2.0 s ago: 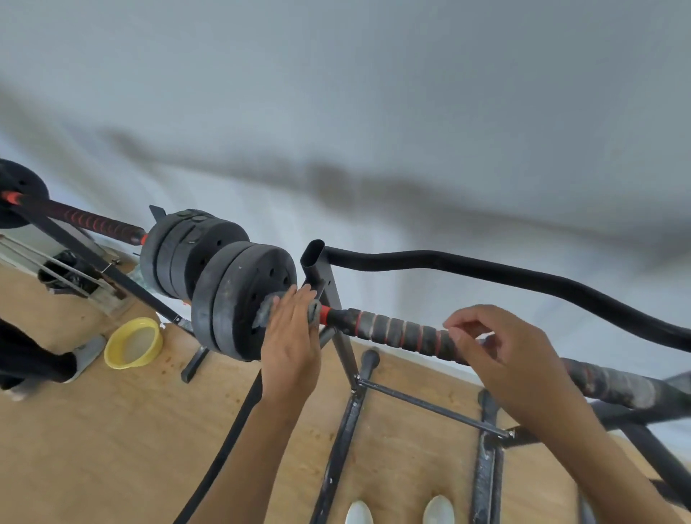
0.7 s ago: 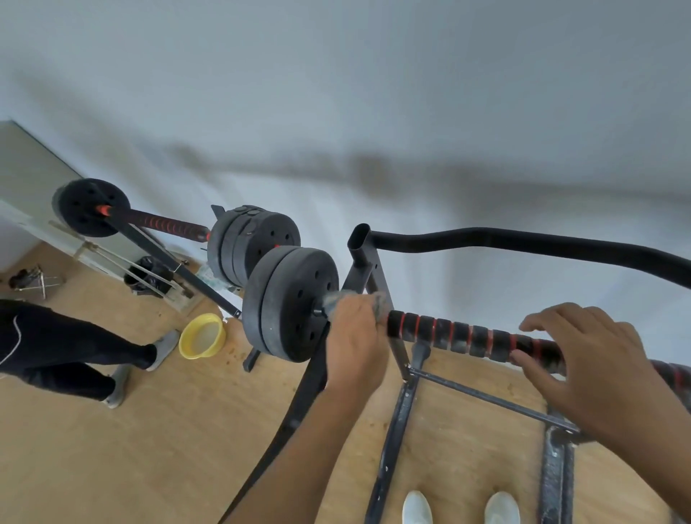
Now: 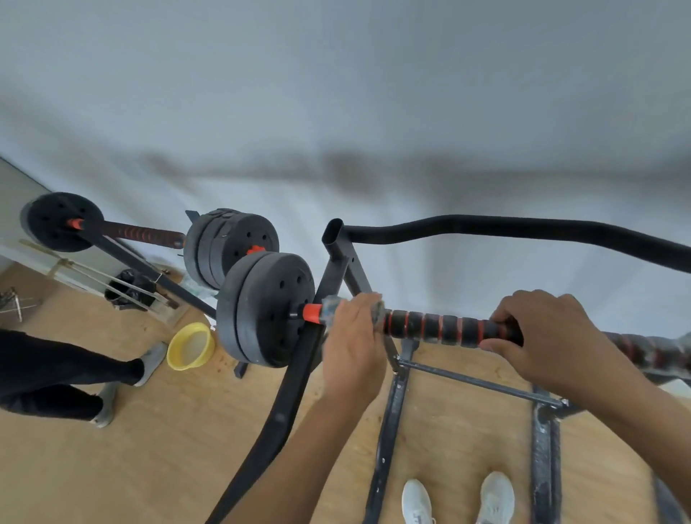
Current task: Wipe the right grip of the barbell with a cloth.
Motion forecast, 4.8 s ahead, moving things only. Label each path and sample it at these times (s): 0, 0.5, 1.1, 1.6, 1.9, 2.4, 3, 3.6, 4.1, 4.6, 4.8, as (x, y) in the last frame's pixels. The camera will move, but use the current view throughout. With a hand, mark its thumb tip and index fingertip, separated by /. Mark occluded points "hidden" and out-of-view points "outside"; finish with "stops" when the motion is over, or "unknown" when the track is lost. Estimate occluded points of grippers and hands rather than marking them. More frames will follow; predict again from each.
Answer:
grey-blue cloth: (348, 311) (318, 330) (304, 361) (311, 330) (292, 298) (303, 334) (349, 355) (365, 473) (421, 487) (401, 442) (391, 343)
barbell with black and red ribbed grip: (513, 335) (508, 365) (498, 394) (497, 366) (496, 349) (516, 371) (514, 392) (512, 385) (512, 385) (512, 385) (504, 368)
left hand: (371, 317)/(377, 302) (344, 336)/(352, 333) (340, 373)/(340, 340) (344, 315)/(354, 314) (276, 294)/(288, 273) (309, 349)/(314, 327) (328, 381)/(333, 337) (375, 449)/(374, 467) (401, 443)/(403, 442) (363, 410)/(366, 398) (352, 379)/(355, 339)
right hand: (476, 341)/(495, 331) (490, 391)/(503, 367) (476, 426)/(476, 383) (470, 356)/(475, 350) (459, 357)/(469, 346) (455, 379)/(473, 350) (478, 420)/(484, 383) (371, 481)/(372, 444) (399, 459)/(406, 426) (370, 432)/(385, 445) (384, 342)/(385, 345)

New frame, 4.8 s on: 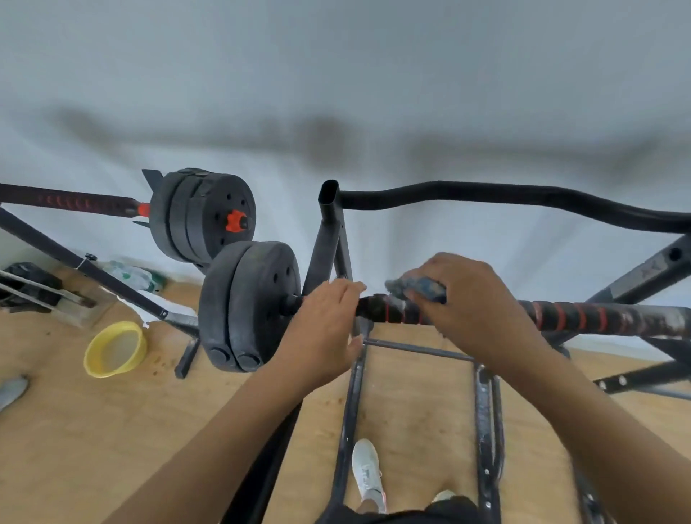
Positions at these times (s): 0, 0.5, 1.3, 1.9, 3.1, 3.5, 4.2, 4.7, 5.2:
grey-blue cloth: (417, 288) (372, 296) (378, 285) (383, 278) (379, 252) (382, 245) (390, 249) (390, 243) (393, 274)
barbell with black and red ribbed grip: (497, 314) (485, 307) (493, 291) (495, 275) (500, 254) stops
left hand: (365, 336)/(366, 295) (351, 303)/(354, 307) (371, 277)/(357, 283) (374, 265)/(360, 267) (384, 254)/(368, 248) (381, 245)/(368, 246) (394, 263)/(371, 253) (391, 250)/(372, 253) (385, 268)/(369, 258)
right hand: (411, 287)/(410, 292) (393, 302)/(375, 298) (392, 285)/(374, 276) (396, 281)/(373, 257) (396, 259)/(382, 221) (394, 248)/(386, 227) (400, 250)/(391, 230) (405, 249)/(394, 240) (402, 274)/(388, 241)

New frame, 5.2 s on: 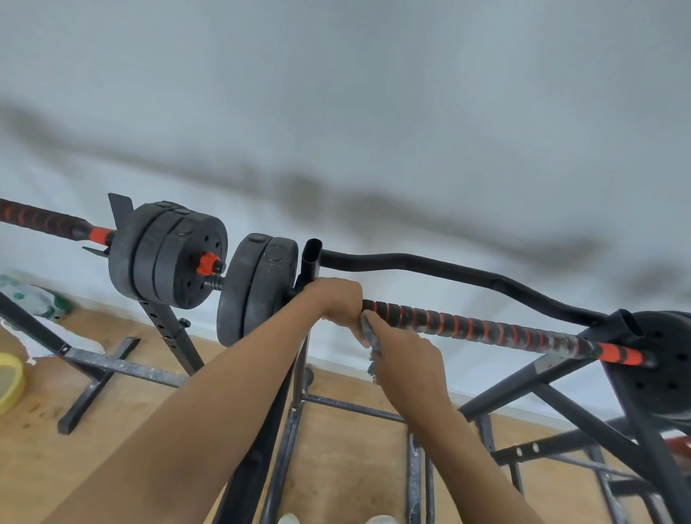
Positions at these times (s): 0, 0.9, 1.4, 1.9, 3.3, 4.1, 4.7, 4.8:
grey-blue cloth: (371, 340) (382, 307) (374, 309) (376, 319) (387, 351) (384, 334) stops
barbell with black and red ribbed grip: (453, 326) (455, 333) (452, 346) (451, 358) (454, 364) (453, 353) (455, 342) (456, 343)
left hand: (356, 330)/(341, 318) (350, 312)/(344, 318) (346, 322)/(345, 333) (350, 334)/(347, 342) (377, 366)/(359, 351) (371, 343)/(358, 337) (380, 338)/(366, 327) (370, 328)/(360, 328)
right hand: (380, 342)/(369, 308) (380, 298)/(386, 303) (378, 304)/(380, 310) (375, 317)/(378, 322) (389, 348)/(386, 343) (382, 327)/(381, 327) (388, 331)/(383, 322) (395, 336)/(386, 321)

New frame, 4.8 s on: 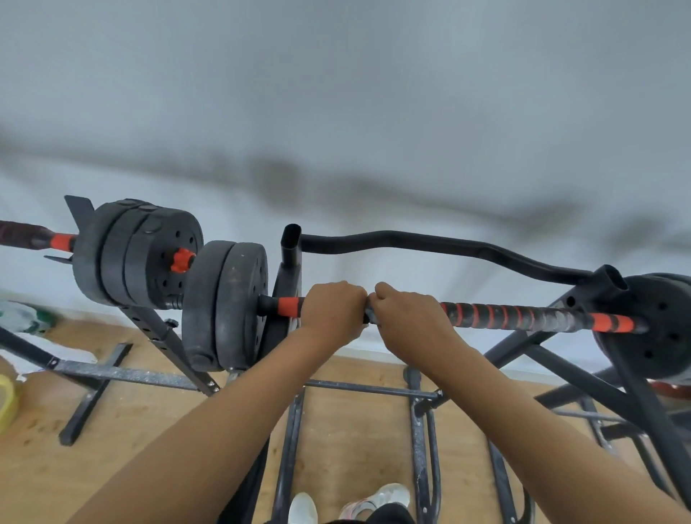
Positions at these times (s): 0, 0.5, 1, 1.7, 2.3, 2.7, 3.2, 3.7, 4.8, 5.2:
grey-blue cloth: (370, 314) (368, 305) (369, 294) hidden hidden (383, 274) (401, 307) (389, 276) (387, 292) (386, 296)
barbell with black and red ribbed grip: (445, 314) (442, 311) (440, 301) (438, 297) (438, 294) (440, 292) (436, 291) (438, 295) (450, 318) (448, 323)
left hand: (358, 308)/(347, 310) (365, 321)/(347, 304) (374, 319)/(348, 303) (370, 310)/(348, 289) (364, 302)/(354, 290) (353, 306)/(345, 298) (371, 297)/(364, 296) (370, 304)/(355, 292) (372, 316)/(359, 318) (369, 319)/(366, 309)
right hand: (382, 314)/(372, 300) (375, 311)/(367, 299) (382, 302)/(375, 291) (380, 294)/(373, 286) (379, 292)/(371, 286) (382, 298)/(375, 282) (400, 303)/(398, 314) (398, 283)/(395, 272) (388, 290)/(388, 286) (389, 294)/(392, 293)

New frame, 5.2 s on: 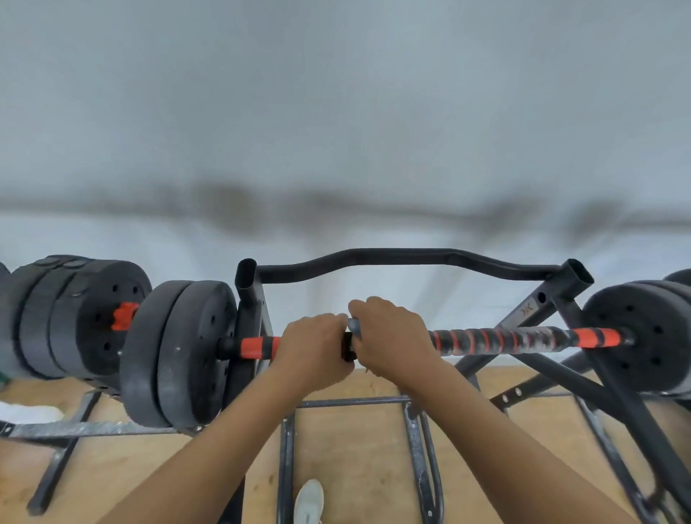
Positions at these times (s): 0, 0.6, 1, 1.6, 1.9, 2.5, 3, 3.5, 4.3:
grey-blue cloth: (354, 327) (355, 337) (351, 344) (359, 374) (366, 400) (367, 424) (374, 392) (390, 438) (405, 415)
barbell with black and red ribbed grip: (423, 344) (428, 356) (428, 366) (439, 396) (440, 410) (453, 441) (446, 450) (442, 440) (444, 423)
left hand: (342, 350)/(337, 340) (346, 361)/(340, 362) (335, 363)/(328, 373) (334, 397)/(333, 409) (356, 430)/(338, 413) (346, 443)/(333, 454) (357, 449)/(338, 448) (365, 463)/(342, 445) (368, 427)/(355, 424)
right hand: (358, 325)/(360, 324) (359, 334)/(362, 337) (357, 341)/(361, 343) (368, 377)/(371, 380) (366, 400)/(376, 407) (376, 422)/(386, 431) (388, 396)/(392, 409) (392, 434)/(401, 449) (400, 441)/(385, 426)

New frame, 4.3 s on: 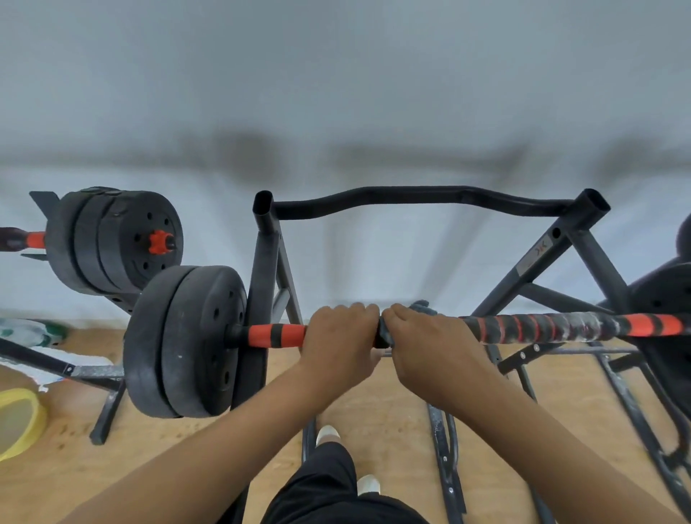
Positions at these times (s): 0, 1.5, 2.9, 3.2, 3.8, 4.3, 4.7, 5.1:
grey-blue cloth: (410, 318) (383, 281) (416, 251) (412, 240) (394, 298) (397, 250) (390, 234) (385, 239)
barbell with black and red ribbed grip: (448, 331) (439, 285) (440, 260) (437, 254) (429, 248) (433, 252) (437, 255) (430, 260)
left hand: (378, 337)/(365, 331) (388, 299)/(367, 285) (371, 274)/(360, 279) (367, 257)/(355, 262) (368, 270)/(359, 267) (378, 266)/(372, 262) (382, 270)/(367, 260) (372, 265)/(356, 270)
right hand: (405, 338)/(391, 328) (398, 287)/(392, 282) (399, 270)/(393, 240) (393, 263)/(384, 235) (416, 308)/(403, 301) (401, 249)/(402, 247) (393, 239)/(399, 229) (393, 243)/(394, 235)

